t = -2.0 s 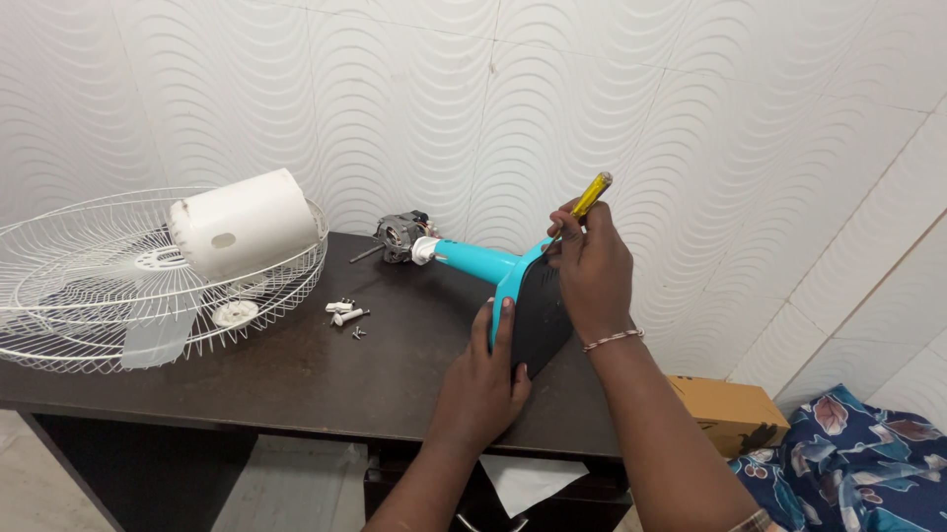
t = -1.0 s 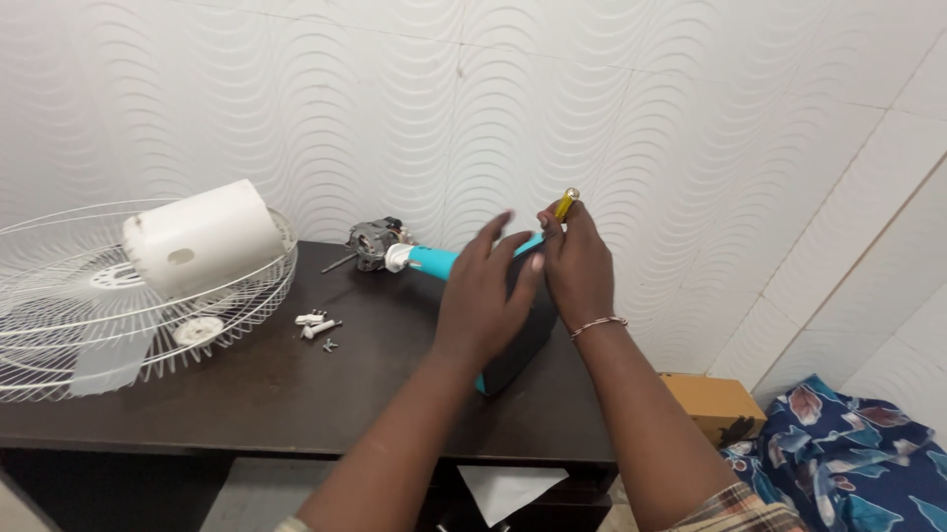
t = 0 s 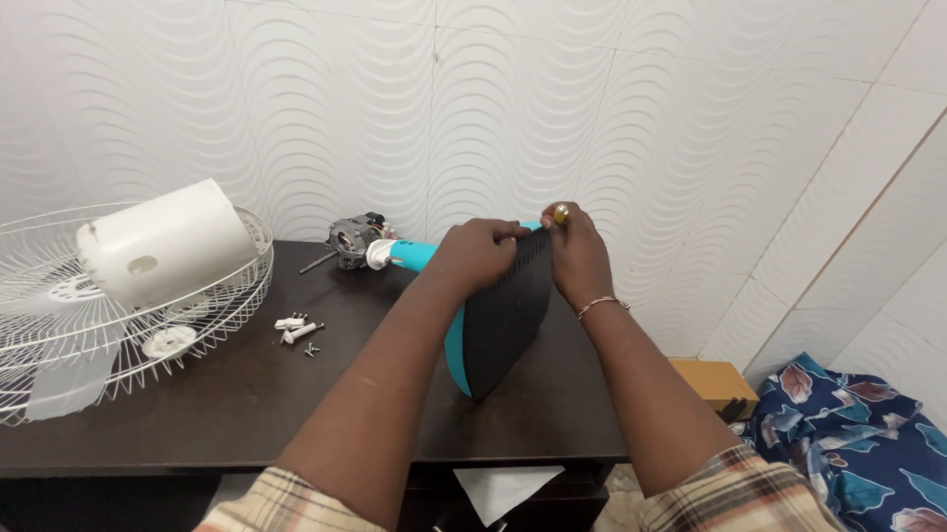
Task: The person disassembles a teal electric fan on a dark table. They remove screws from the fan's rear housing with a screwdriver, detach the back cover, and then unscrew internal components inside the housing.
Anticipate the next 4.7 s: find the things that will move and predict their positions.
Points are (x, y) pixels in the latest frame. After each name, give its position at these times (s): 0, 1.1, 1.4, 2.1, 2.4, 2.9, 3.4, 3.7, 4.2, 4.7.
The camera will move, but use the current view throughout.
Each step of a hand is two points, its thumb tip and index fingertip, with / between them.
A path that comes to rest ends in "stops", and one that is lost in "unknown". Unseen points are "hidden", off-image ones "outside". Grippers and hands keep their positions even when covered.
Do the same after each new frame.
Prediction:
yellow-handled screwdriver: (559, 217) (541, 171) (538, 170) (586, 193) (586, 230) (584, 275) (573, 292) (572, 297) (576, 289) (577, 283)
teal fan stand with motor: (425, 259) (424, 255) (422, 254) (421, 254) (423, 252) (422, 253) (420, 253) (419, 252) (442, 247) (455, 250)
left hand: (508, 243)/(524, 232) (509, 244)/(512, 226) (505, 241)/(510, 225) (506, 241)/(510, 227) (506, 239)/(510, 226) (505, 239)/(509, 227) (504, 236)/(510, 225) (502, 233)/(508, 221) (475, 259)/(477, 240) (462, 296)/(469, 241)
right hand: (548, 219)/(550, 217) (527, 173)/(523, 188) (525, 175)/(522, 188) (575, 186)/(567, 198) (588, 216)/(574, 227) (579, 260)/(565, 274) (562, 279)/(556, 296) (557, 289)/(551, 300) (558, 282)/(550, 292) (564, 279)/(552, 279)

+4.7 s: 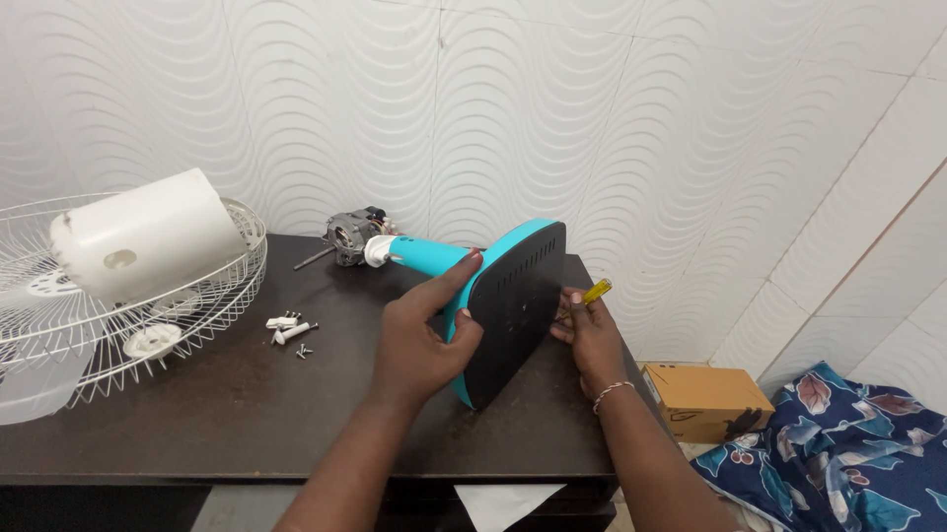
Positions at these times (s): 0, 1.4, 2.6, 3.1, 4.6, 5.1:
yellow-handled screwdriver: (589, 297) (588, 300) (591, 304) hidden (579, 316) (576, 311)
black plastic base cover: (515, 313) (520, 322) (537, 329) (581, 375) (301, 230) outside
teal fan stand with motor: (459, 263) (458, 266) (478, 280) (477, 283) (467, 274) (467, 274)
left hand: (464, 314)/(475, 254) (468, 321)/(478, 258) (494, 413)/(462, 313) (518, 452)/(529, 395) (200, 292)/(210, 262) outside
right hand: (575, 293)/(562, 291) (572, 296)/(561, 296) (574, 303)/(564, 299) (583, 327)/(576, 317) (570, 307)/(557, 308) (568, 305)/(555, 308)

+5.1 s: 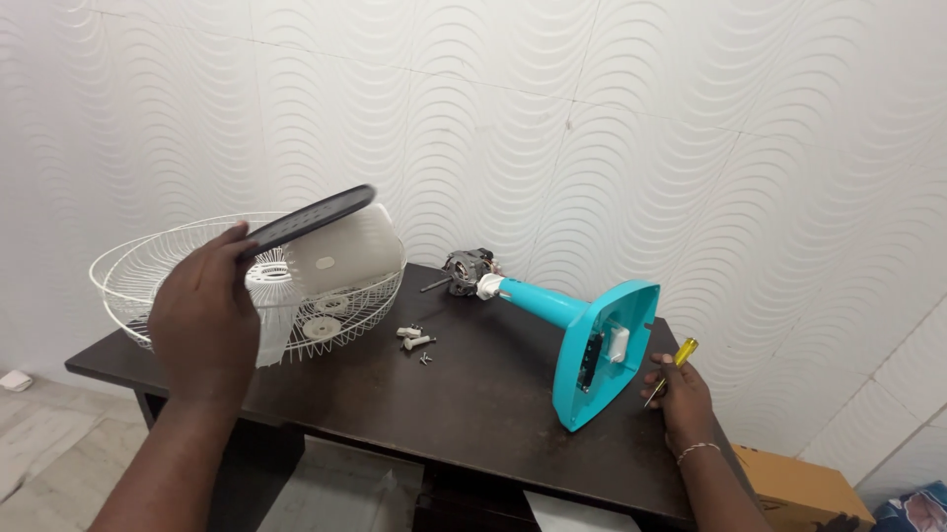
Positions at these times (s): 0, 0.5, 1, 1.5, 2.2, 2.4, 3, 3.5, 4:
yellow-handled screwdriver: (673, 366) (672, 366) (675, 363) (674, 371) (672, 367) (673, 365) (641, 409) (624, 415) (624, 417)
black plastic base cover: (300, 222) (274, 248) (229, 255) (241, 277) stops
left hand: (245, 256)/(247, 253) (250, 282)/(241, 278) (287, 281)/(253, 277) (421, 351)/(400, 317) (598, 403)/(549, 326) (586, 398)/(571, 346) (583, 399)/(565, 347) (588, 389)/(564, 349) (585, 395)/(561, 360)
right hand: (666, 359)/(651, 360) (666, 356)/(651, 358) (666, 353)/(651, 357) (667, 358)/(653, 362) (664, 357)/(652, 359) (666, 355)/(655, 355) (656, 394)/(639, 391) (634, 424)/(620, 406) (633, 423)/(618, 408)

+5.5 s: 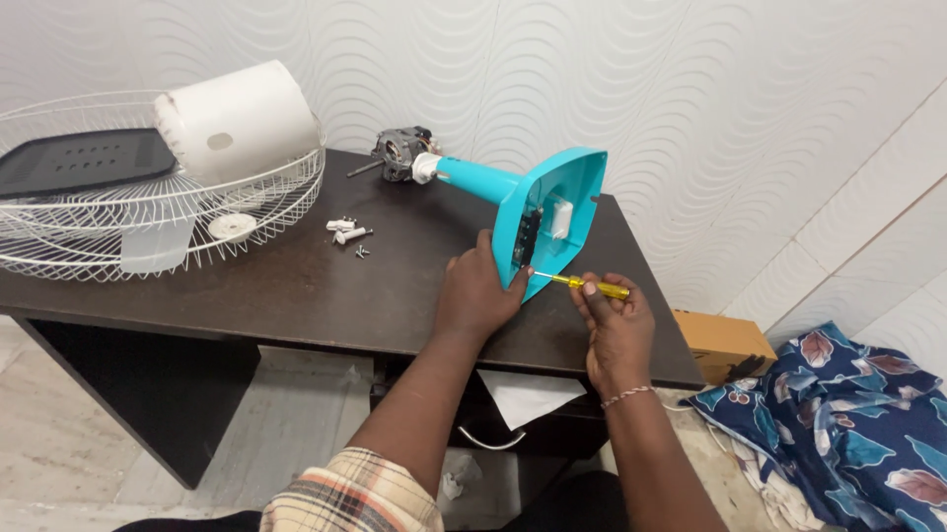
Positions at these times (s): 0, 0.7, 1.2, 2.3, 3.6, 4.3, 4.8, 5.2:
yellow-handled screwdriver: (583, 284) (562, 287) (560, 294) (575, 288) stops
right hand: (589, 285)/(605, 277) (579, 281)/(557, 294) (556, 302)/(558, 290) (582, 290)/(602, 280) (588, 286)/(605, 285) (586, 287)/(603, 284) (598, 282)/(610, 282) (590, 285)/(609, 276)

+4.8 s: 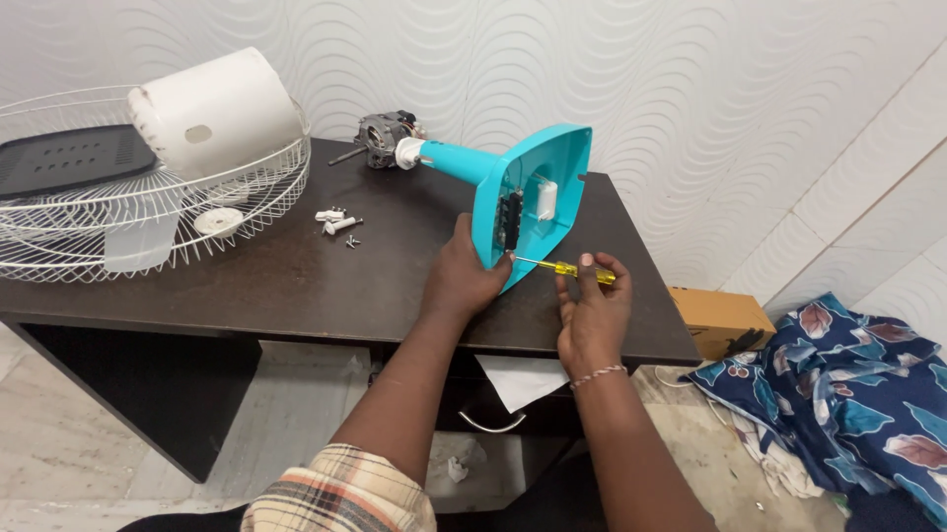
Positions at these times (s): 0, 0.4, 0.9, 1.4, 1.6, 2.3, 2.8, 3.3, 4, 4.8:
yellow-handled screwdriver: (567, 269) (565, 264) (563, 268) (547, 256) stops
left hand: (512, 256)/(483, 229) (511, 255)/(480, 228) (510, 258)/(483, 228) (513, 252)/(487, 227) (517, 246)/(488, 226) (517, 248)/(488, 225) (514, 243)/(487, 227) (514, 240)/(488, 228) (513, 240)/(486, 228) (511, 234)/(473, 207)
right hand: (586, 260)/(599, 260) (579, 264)/(597, 254) (586, 272)/(606, 261) (518, 245)/(522, 271) (516, 247)/(512, 265) (518, 249)/(515, 262) stops

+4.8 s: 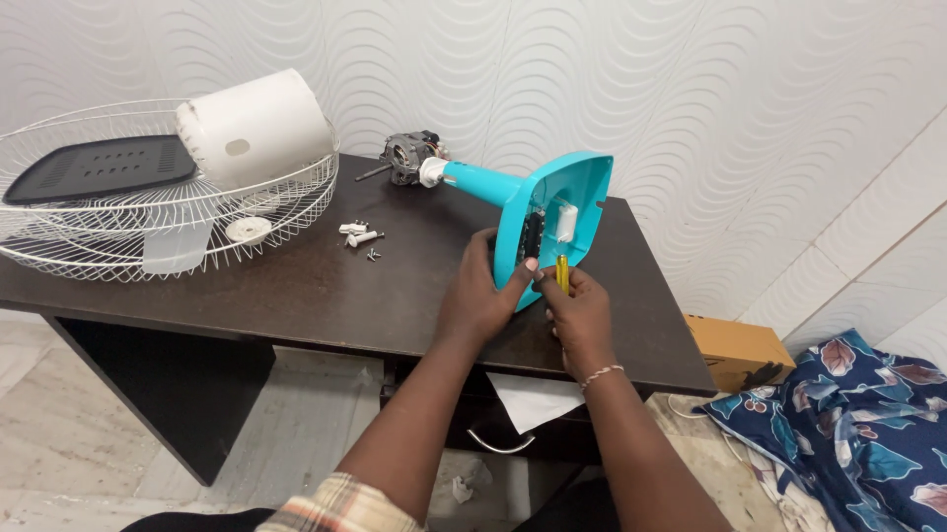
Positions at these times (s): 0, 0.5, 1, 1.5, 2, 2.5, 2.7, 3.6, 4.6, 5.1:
yellow-handled screwdriver: (564, 279) (548, 285) (547, 288) (569, 308) (583, 306) (591, 289) (587, 275) (599, 282) (602, 281) (580, 273)
teal fan stand with motor: (512, 194) (514, 193) (514, 193) (514, 193) (514, 193) (514, 193) (527, 214) (535, 227) (531, 228) (527, 225)
small metal screw: hidden (521, 282) (515, 291) (366, 267) (369, 264) hidden hidden hidden hidden hidden
left hand: (536, 259)/(499, 230) (506, 299)/(514, 276) (507, 299)/(504, 286) (361, 277)/(355, 270) (352, 265)/(349, 256) (540, 167)/(529, 144) (590, 169)/(576, 113) (547, 227)/(550, 181) stops
right hand: (537, 275)/(538, 282) (529, 285)/(526, 287) (530, 290)/(523, 293) (555, 274)/(541, 278) (590, 264)/(565, 271) (625, 263)/(583, 268) (612, 263)/(587, 268) (618, 275)/(609, 277) (621, 275)/(614, 279) (590, 269)/(588, 268)

